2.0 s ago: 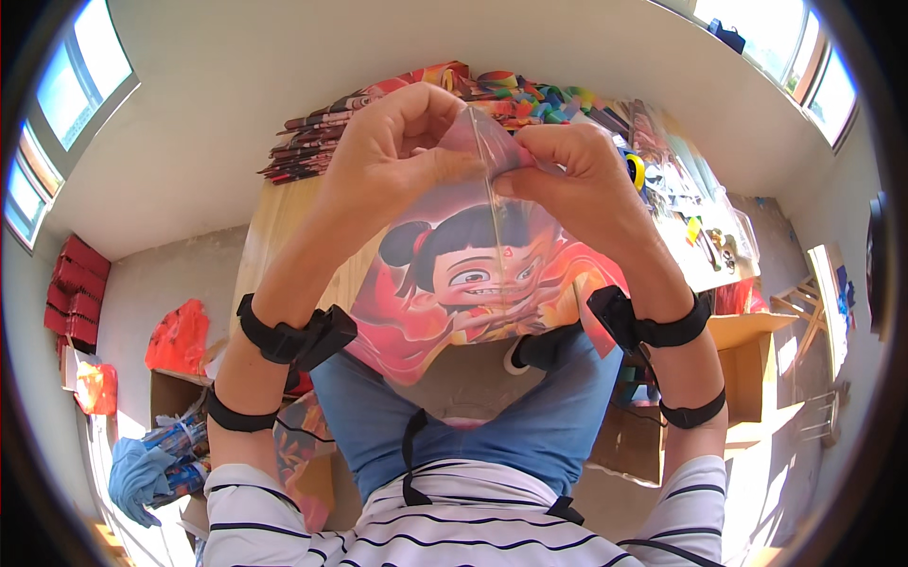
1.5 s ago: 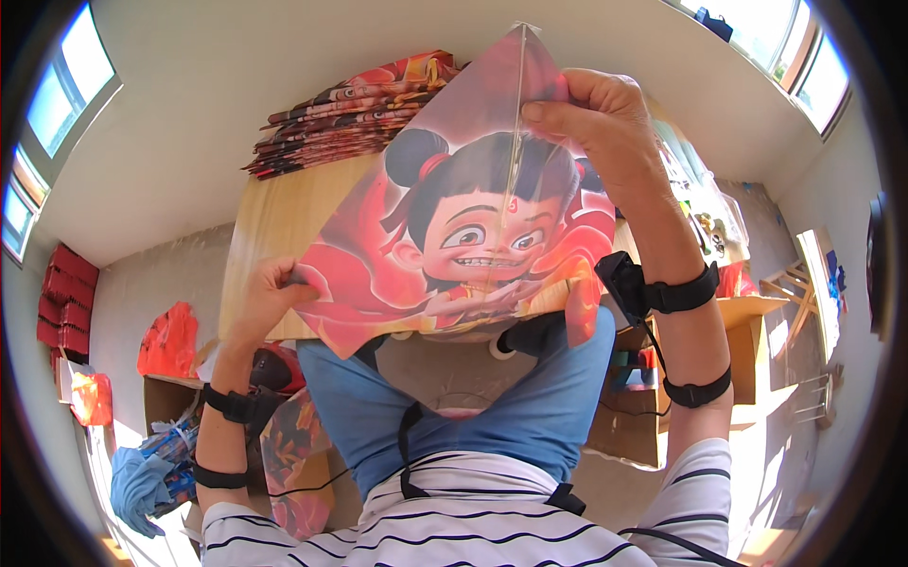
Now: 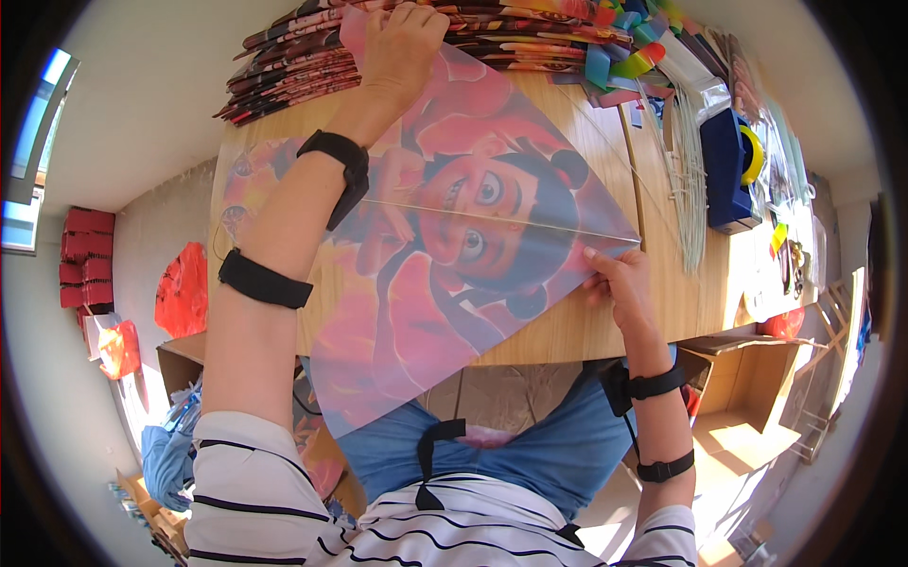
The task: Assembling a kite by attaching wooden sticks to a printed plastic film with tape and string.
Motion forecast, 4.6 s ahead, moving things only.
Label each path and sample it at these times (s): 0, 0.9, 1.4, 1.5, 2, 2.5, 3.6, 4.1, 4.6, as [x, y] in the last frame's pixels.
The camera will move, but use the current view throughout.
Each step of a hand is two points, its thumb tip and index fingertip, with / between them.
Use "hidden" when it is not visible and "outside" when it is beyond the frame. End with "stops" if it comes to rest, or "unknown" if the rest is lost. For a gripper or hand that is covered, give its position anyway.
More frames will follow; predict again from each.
printed plastic kite film: [433, 220] [437, 214] [451, 212] [452, 214] [450, 222] [421, 233] [418, 182] [450, 164] [462, 184]
left hand: [430, 37]/[443, 24] [479, 263]/[482, 222] [469, 262]/[476, 218] [469, 260]/[476, 217] [457, 272]/[468, 227] [453, 288]/[458, 242] [496, 256]/[491, 200] [496, 223]/[498, 169] [428, 334]/[423, 276]
right hand: [588, 248]/[587, 261] [510, 209]/[509, 212] [598, 225]/[596, 223] [620, 229]/[618, 228] [646, 253]/[648, 249] [546, 187]/[561, 172] [448, 15]/[451, 7] [571, 132]/[577, 113] [680, 289]/[682, 290]

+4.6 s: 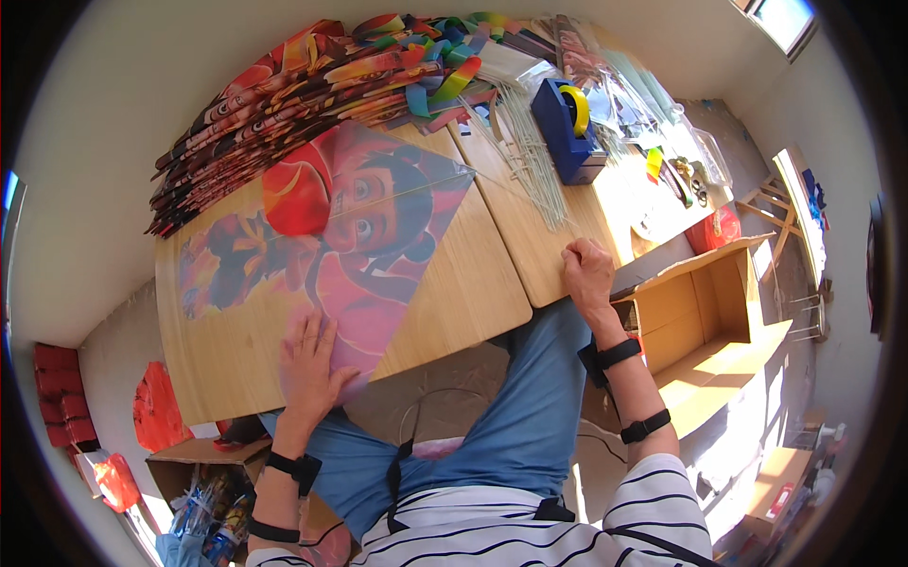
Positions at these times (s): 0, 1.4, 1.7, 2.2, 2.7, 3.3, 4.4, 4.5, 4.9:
printed plastic kite film: [329, 234] [349, 234] [349, 234] [349, 234] [305, 249] [294, 268] [298, 285] stops
thin pale kite stick: hidden hidden hidden hidden [592, 226] [411, 277] [315, 299] [305, 294] [296, 359]
left hand: [353, 370]/[331, 321] [488, 303]/[488, 296] [603, 462]/[645, 348] [504, 377]/[509, 354] [311, 364]/[275, 344] [259, 354]/[240, 312] [329, 341]/[314, 305] [322, 338]/[312, 308] [267, 350]/[280, 353]
right hand: [567, 252]/[570, 252] [566, 227]/[575, 234] [563, 205]/[569, 210] [569, 207]/[568, 208] [620, 313]/[619, 315] [502, 322]/[501, 323] [426, 301]/[424, 297] [419, 301]/[417, 297] [388, 268]/[387, 251]

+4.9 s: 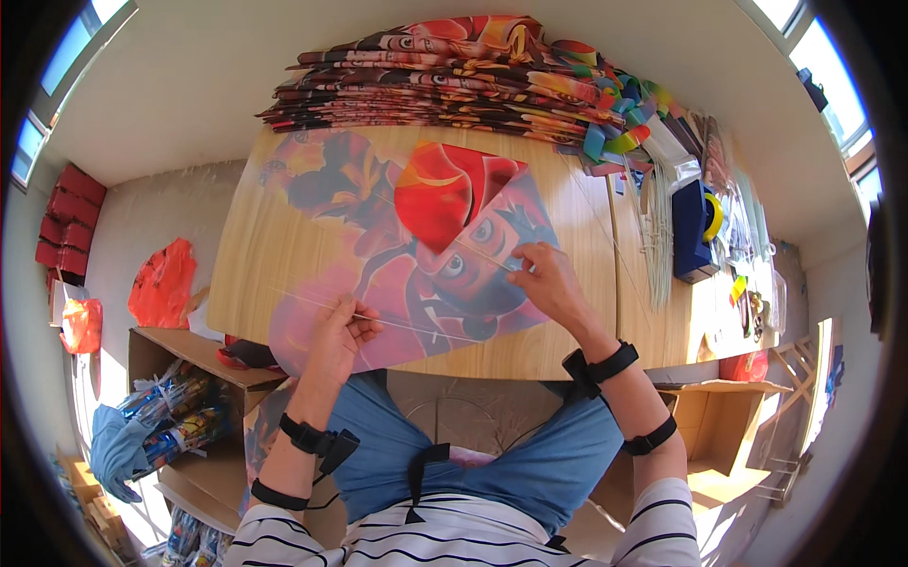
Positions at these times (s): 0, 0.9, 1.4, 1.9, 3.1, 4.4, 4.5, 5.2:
printed plastic kite film: [411, 248] [468, 242] stops
thin pale kite stick: [376, 320] [409, 287] [416, 290] [396, 331] [420, 326] [416, 326] [415, 326] [408, 324]
left hand: [350, 298]/[360, 306] [398, 261]/[403, 275] [400, 259]/[407, 276] [464, 343]/[457, 337] [422, 325]/[431, 320] [431, 324]/[430, 322] stops
right hand: [509, 277]/[513, 260] [599, 181]/[603, 178] [514, 333]/[517, 323] [498, 350]/[496, 348] [536, 342]/[541, 337] [519, 330]/[523, 329] [518, 330]/[522, 329] [510, 330]/[518, 329]

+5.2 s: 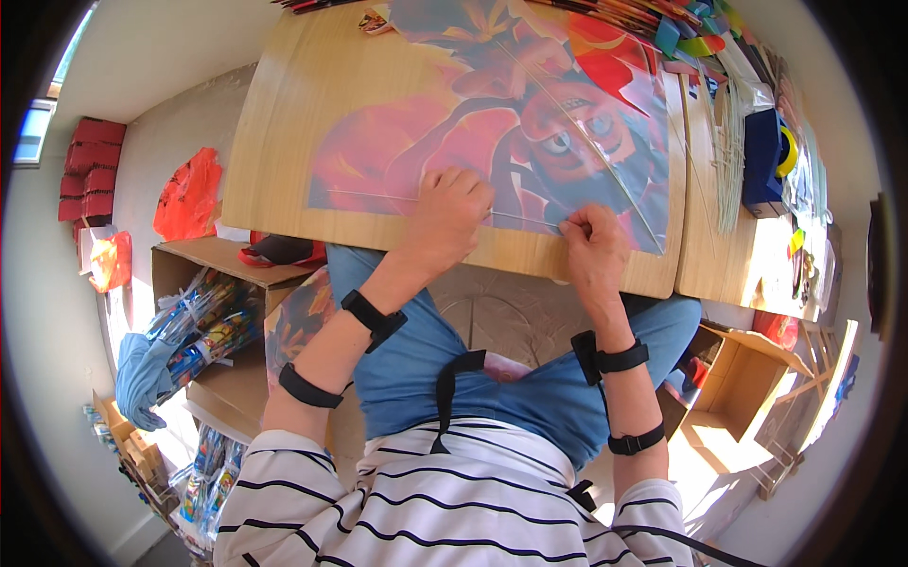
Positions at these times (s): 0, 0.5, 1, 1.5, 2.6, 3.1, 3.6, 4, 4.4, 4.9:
thin pale kite stick: [691, 170] [691, 170] [691, 170] [691, 170] [691, 170] [691, 170] [691, 170] [691, 170] [691, 170] [701, 195]
left hand: [481, 212]/[484, 207] [480, 214]/[483, 211] [476, 212]/[478, 210] [475, 212]/[477, 208] [488, 213]/[488, 209] [488, 213]/[491, 208] [489, 215]/[492, 209] [485, 218]/[490, 210] [486, 211]/[487, 209] [498, 252]/[500, 248]
right hand: [567, 225]/[576, 226] [575, 227]/[585, 228] [577, 229]/[582, 227] [579, 228]/[583, 225] [571, 227]/[579, 226] [575, 227]/[582, 225] [576, 226]/[583, 225] [574, 227]/[580, 225] [576, 228]/[582, 225] [712, 273]/[713, 278]

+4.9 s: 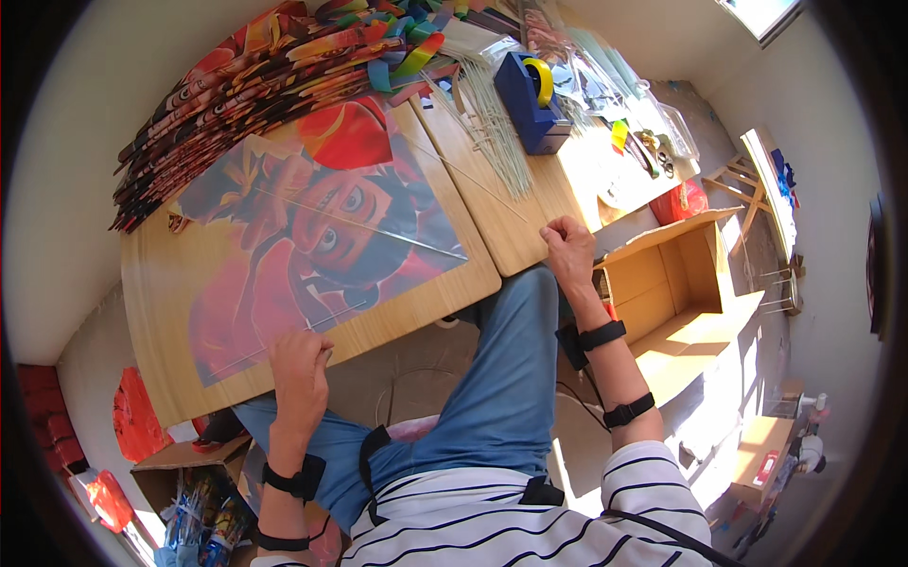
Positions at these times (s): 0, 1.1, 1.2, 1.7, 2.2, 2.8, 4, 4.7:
thin pale kite stick: [475, 183] [529, 190] [518, 187] [514, 192] [505, 194] [371, 339] [622, 237] [604, 188]
left hand: [327, 352]/[325, 349] [512, 386]/[488, 365] [564, 562]/[548, 512] unknown
right hand: [540, 231]/[546, 234] [552, 260]/[560, 263] [547, 257]/[555, 262] [544, 256]/[544, 257] [547, 267]/[543, 266] [528, 342]/[524, 339] [622, 306]/[618, 307] [620, 254]/[616, 255]

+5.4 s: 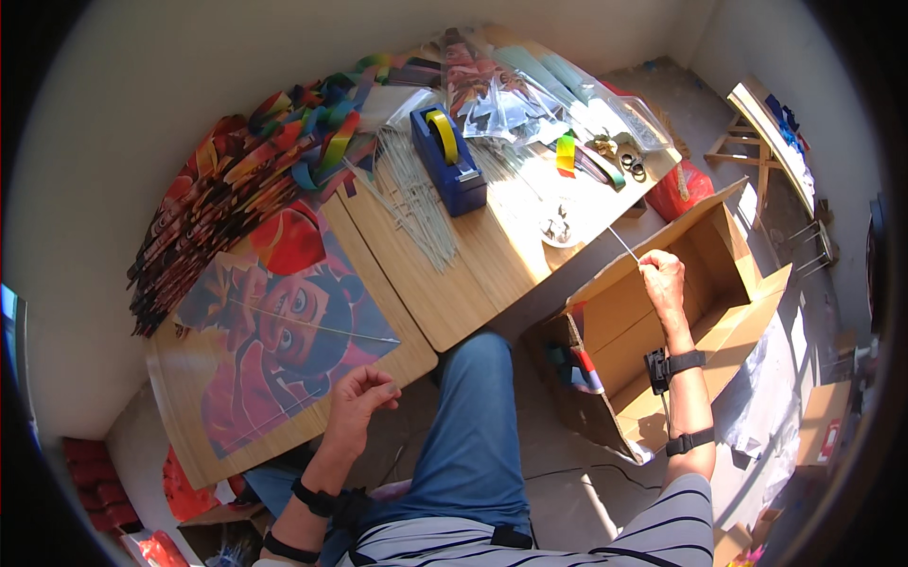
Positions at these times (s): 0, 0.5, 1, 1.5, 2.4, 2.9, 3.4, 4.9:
thin pale kite stick: [582, 198] [543, 185] [552, 184] hidden hidden hidden hidden hidden
small white dish of parts: [559, 225] [559, 225] [581, 212] stops
right hand: [643, 266]/[642, 264] [591, 215]/[592, 220] [600, 211]/[601, 214] [525, 195]/[527, 197] [499, 215]/[507, 215] [453, 249]/[460, 250] [464, 241]/[470, 242] [445, 245]/[452, 248]

